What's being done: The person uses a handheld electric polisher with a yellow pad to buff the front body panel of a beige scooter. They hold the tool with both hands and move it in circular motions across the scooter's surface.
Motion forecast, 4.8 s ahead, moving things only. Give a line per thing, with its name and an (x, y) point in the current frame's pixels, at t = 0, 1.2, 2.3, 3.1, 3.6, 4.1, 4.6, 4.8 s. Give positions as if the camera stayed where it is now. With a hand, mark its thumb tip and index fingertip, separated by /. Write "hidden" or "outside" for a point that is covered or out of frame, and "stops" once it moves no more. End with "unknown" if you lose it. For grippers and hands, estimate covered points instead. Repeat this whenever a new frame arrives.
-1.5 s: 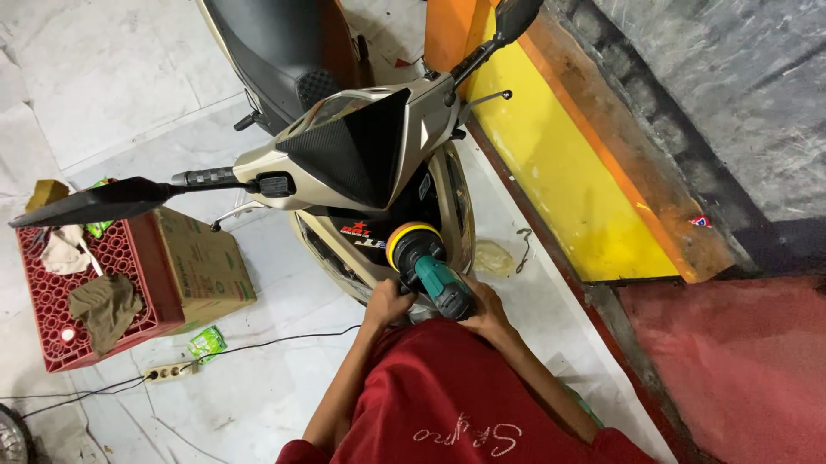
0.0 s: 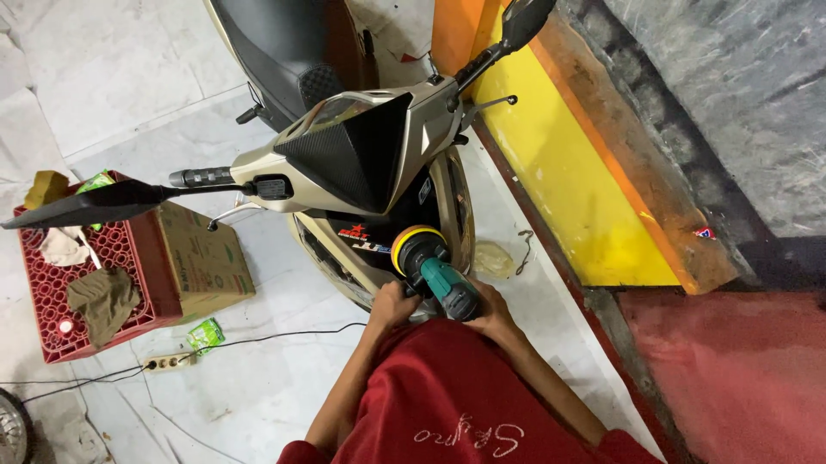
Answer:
teal electric polisher with yellow pad: (435, 272) (433, 274) (431, 272) (420, 261) (416, 261) (414, 261) (413, 265) (410, 267)
left hand: (419, 296)/(408, 294) (417, 297)/(408, 296) (416, 296)/(404, 296) (409, 287)/(398, 287) (406, 289)/(398, 287) (404, 288)/(394, 292) (403, 294)/(398, 291) (398, 298)/(390, 299)
right hand: (449, 308)/(452, 279) (449, 311)/(451, 281) (450, 306)/(454, 286) (439, 290)/(440, 266) (439, 298)/(442, 269) stops

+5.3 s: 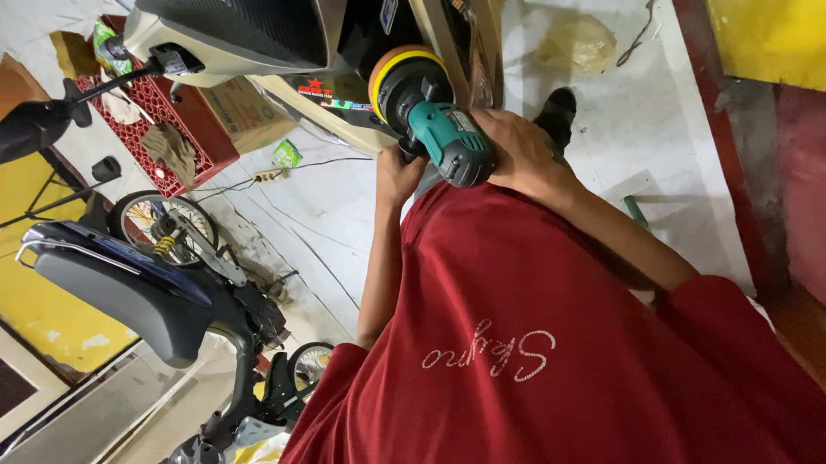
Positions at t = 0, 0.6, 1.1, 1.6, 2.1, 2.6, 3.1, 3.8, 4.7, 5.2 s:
teal electric polisher with yellow pad: (430, 119) (451, 112) (453, 112) (449, 114) (459, 114) (465, 110) (469, 113) (470, 119) (466, 126) (466, 124)
left hand: (425, 155)/(418, 155) (442, 145)/(437, 134) (441, 148)/(433, 141) (442, 150)/(432, 149) (446, 153)/(439, 149) (448, 146)/(444, 138) (448, 151)/(443, 144) (451, 154)/(443, 153) stops
right hand: (465, 164)/(469, 122) (470, 162)/(479, 111) (473, 161)/(475, 116) (473, 160)/(471, 113) (474, 159)/(475, 114) (478, 158)/(482, 118) (483, 155)/(486, 120) (485, 162)/(487, 126) (473, 171)/(479, 130) (483, 165)/(489, 130)

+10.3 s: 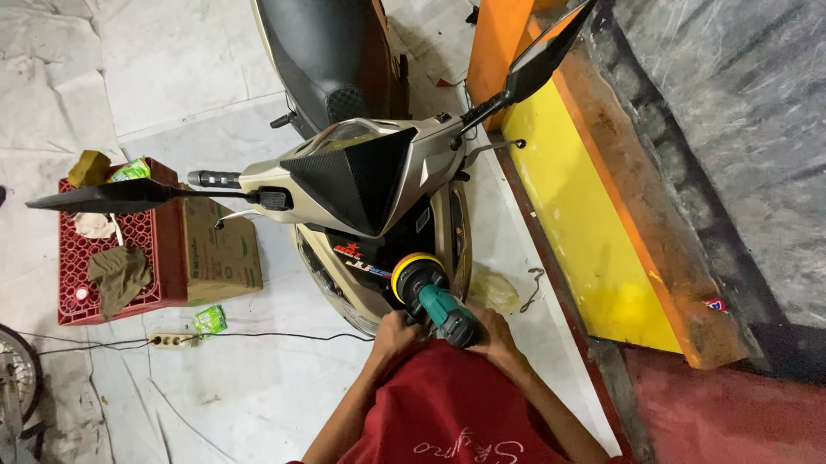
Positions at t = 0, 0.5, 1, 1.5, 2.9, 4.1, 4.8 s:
right hand: (453, 338)/(461, 320) (454, 336)/(460, 316) (456, 331)/(454, 303) (456, 330)/(459, 312) (448, 336)/(452, 313) (456, 332)/(462, 315) (456, 332)/(462, 311)

